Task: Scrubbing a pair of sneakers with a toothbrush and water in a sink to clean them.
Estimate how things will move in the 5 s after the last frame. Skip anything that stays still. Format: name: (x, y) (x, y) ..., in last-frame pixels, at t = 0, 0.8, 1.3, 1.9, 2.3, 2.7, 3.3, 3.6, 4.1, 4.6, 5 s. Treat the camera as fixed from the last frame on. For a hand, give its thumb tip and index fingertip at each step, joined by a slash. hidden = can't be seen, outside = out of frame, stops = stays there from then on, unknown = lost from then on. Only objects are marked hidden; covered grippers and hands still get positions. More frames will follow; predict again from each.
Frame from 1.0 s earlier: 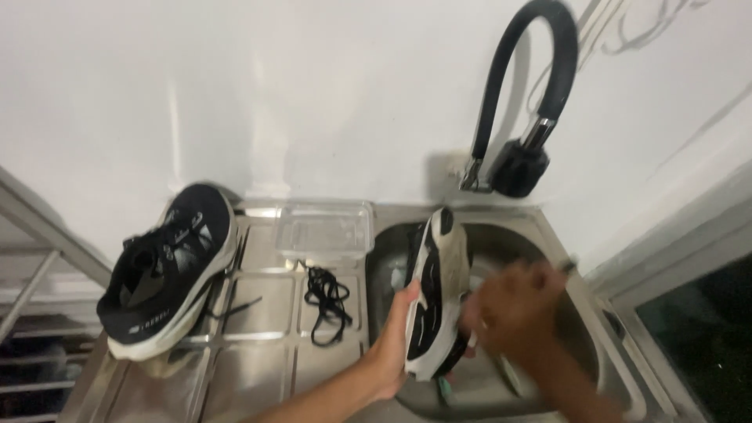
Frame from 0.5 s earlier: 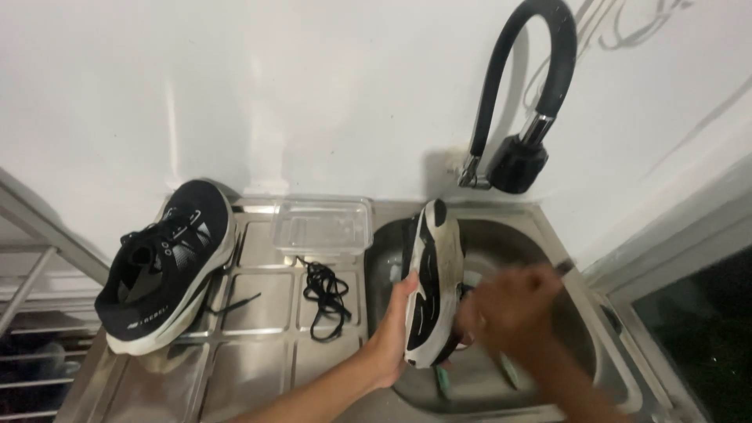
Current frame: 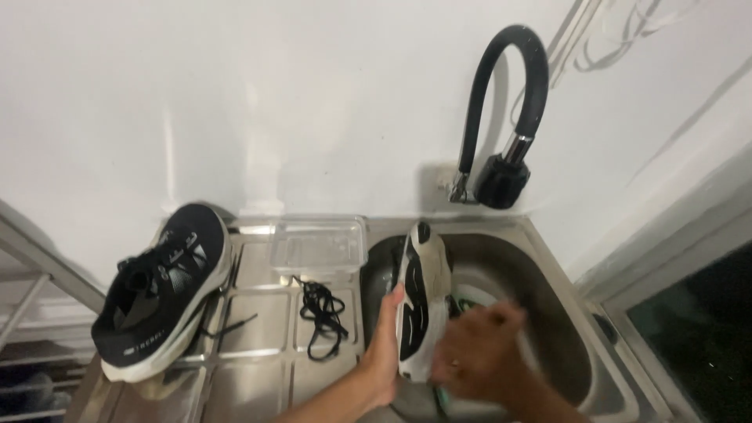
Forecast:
black-handled toothbrush: (521, 305) (546, 255) (532, 262) (529, 287) (542, 251) (541, 261) (538, 247) (542, 245) (529, 266) (543, 276) (528, 286)
left hand: (396, 289)/(417, 294) (404, 288)/(442, 299) (412, 289)/(450, 318) (413, 291)/(432, 306) (410, 290)/(444, 308) (404, 293)/(432, 303) (411, 288)/(458, 316) (406, 290)/(443, 302) (410, 290)/(451, 311) (405, 291)/(441, 303) (398, 291)/(431, 296)
right hand: (445, 335)/(459, 343) (466, 299)/(476, 302) (460, 308)/(470, 316) (454, 323)/(466, 335) (460, 297)/(470, 306) (455, 304)/(463, 312) (465, 289)/(467, 299) (470, 287)/(476, 295) (461, 306)/(470, 318) (463, 319)/(464, 328) (456, 319)/(467, 330)

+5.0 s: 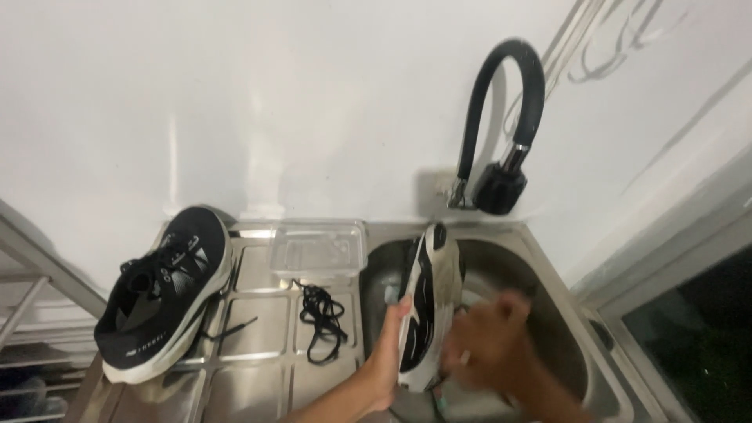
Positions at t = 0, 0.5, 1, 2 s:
black-handled toothbrush: (528, 295) (542, 270) (538, 272) (544, 258)
left hand: (400, 299)/(432, 304) (409, 298)/(456, 319) (411, 298)/(452, 318) (401, 292)/(453, 310)
right hand: (457, 327)/(468, 338) (462, 319)/(470, 325) (466, 311)/(474, 321) (469, 303)/(476, 312)

